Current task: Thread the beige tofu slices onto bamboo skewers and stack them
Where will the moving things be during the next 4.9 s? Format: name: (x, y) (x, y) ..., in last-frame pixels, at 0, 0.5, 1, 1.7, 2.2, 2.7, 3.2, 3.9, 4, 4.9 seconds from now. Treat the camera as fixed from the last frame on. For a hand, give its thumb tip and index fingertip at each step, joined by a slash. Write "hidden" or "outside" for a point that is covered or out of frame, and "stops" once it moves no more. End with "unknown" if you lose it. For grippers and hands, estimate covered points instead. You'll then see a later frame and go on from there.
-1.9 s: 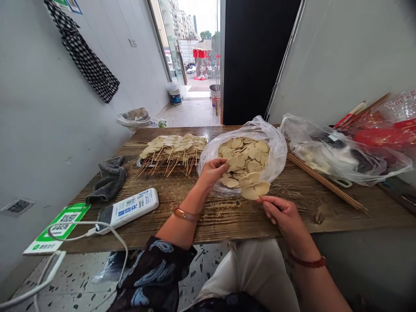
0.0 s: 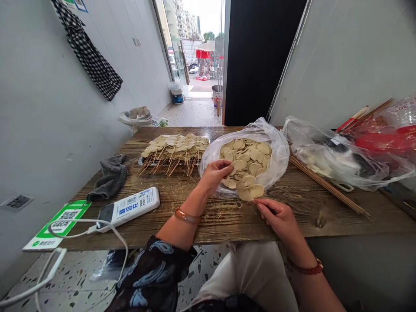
beige tofu slice: (238, 165) (237, 166) (237, 166) (237, 166) (239, 168) (241, 169) (241, 170) (244, 172) (245, 172) (240, 169)
left hand: (236, 168)/(234, 166) (236, 168)/(234, 168) (236, 167)/(234, 167) (236, 167)/(234, 168) (238, 170)/(236, 171) (239, 170)/(238, 172) (240, 172)/(239, 174) (245, 176)/(242, 176) (245, 176)/(241, 175) (241, 170)/(244, 168)

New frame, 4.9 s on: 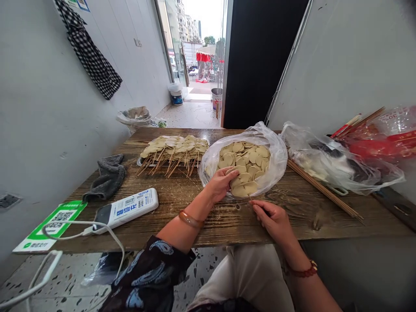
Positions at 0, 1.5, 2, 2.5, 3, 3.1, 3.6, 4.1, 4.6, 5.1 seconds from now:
bamboo skewer with tofu slices: (244, 186) (270, 183) (269, 183) (269, 183) (269, 182) (270, 182) (274, 181) (276, 180) (270, 182) (264, 182)
beige tofu slice: (240, 172) (271, 170) (270, 170) (270, 170) (272, 170) (273, 170) (275, 169) (277, 169) (270, 171) (262, 172)
left hand: (242, 172)/(244, 171) (234, 175)/(235, 176) (229, 179)/(231, 183) (221, 170)/(225, 170) (230, 170)/(230, 170) (233, 170)/(233, 169) (241, 166)/(234, 164) stops
right hand: (254, 206)/(249, 204) (274, 198)/(269, 197) (273, 198)/(268, 196) (272, 198)/(267, 197) (274, 197)/(268, 196) (274, 197)/(268, 197) (279, 197)/(268, 197) (281, 197)/(269, 196) (275, 198)/(265, 198) (270, 198)/(263, 197)

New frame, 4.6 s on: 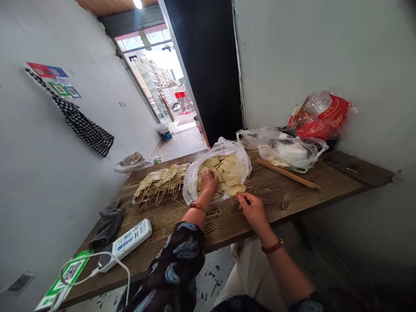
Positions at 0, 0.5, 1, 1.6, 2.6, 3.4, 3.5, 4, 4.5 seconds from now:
bamboo skewer with tofu slices: (233, 184) (233, 185) (234, 185) (233, 187) (225, 197) stops
beige tofu slice: (231, 175) (229, 178) (229, 177) (230, 179) (219, 189) stops
beige tofu slice: hidden hidden hidden (218, 178) (205, 176) stops
left hand: (215, 177)/(214, 174) (216, 178)/(215, 177) (216, 179)/(217, 179) (216, 179)/(216, 179) (204, 179)/(204, 176) (206, 179)/(206, 178) (207, 179)/(207, 178) (204, 179)/(203, 178) (208, 181)/(206, 180)
right hand: (238, 195)/(235, 199) (238, 197)/(236, 198) (237, 197)/(237, 197) (238, 200)/(237, 199) (233, 207)/(231, 210) stops

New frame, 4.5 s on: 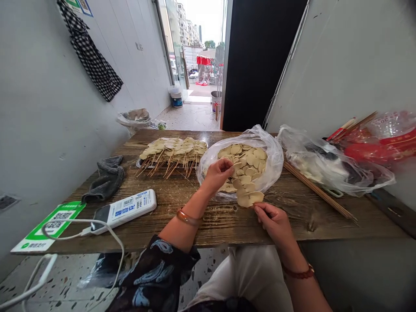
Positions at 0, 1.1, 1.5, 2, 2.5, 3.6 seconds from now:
bamboo skewer with tofu slices: (248, 193) (248, 193) (249, 192) (253, 190) (253, 190) (242, 186)
beige tofu slice: (237, 165) (236, 170) (239, 170) (245, 171) (245, 172) (236, 169)
left hand: (237, 170)/(234, 168) (235, 170)/(230, 169) (238, 171)/(234, 171) (244, 176)/(243, 174) (243, 175)/(240, 176) (239, 170)/(237, 173)

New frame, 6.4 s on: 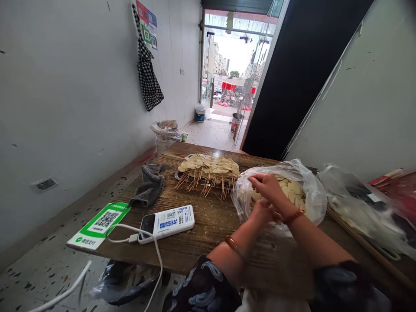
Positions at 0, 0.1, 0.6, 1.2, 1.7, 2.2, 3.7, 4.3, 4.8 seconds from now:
bundle of bamboo skewers: (364, 245) (364, 245) (364, 245) (349, 225) (353, 224) (365, 229) (378, 239) stops
single bamboo skewer: hidden hidden hidden hidden (328, 260) (328, 260) (368, 265) outside outside
right hand: (249, 180)/(250, 186) (267, 186)/(266, 191) (389, 235)/(380, 238) (366, 246)/(364, 247) (367, 247)/(364, 242) (381, 245)/(377, 240) (378, 273)/(377, 274) outside outside

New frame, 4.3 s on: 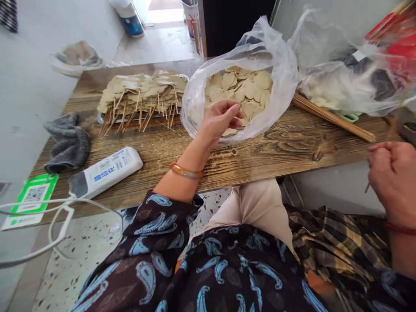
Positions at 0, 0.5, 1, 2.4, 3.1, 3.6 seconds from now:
single bamboo skewer: (384, 152) (385, 225) (321, 208) (274, 144) (277, 160) (289, 152)
left hand: (239, 105)/(239, 107) (249, 103)/(245, 105) (293, 147)/(284, 137) (274, 155)/(265, 147) (282, 154)/(286, 147) (286, 154)/(288, 145)
right hand: (374, 149)/(362, 151) (346, 208)/(339, 212) (306, 225)/(295, 218) (279, 230)/(276, 230) (276, 224)/(270, 223) (276, 224)/(274, 224)

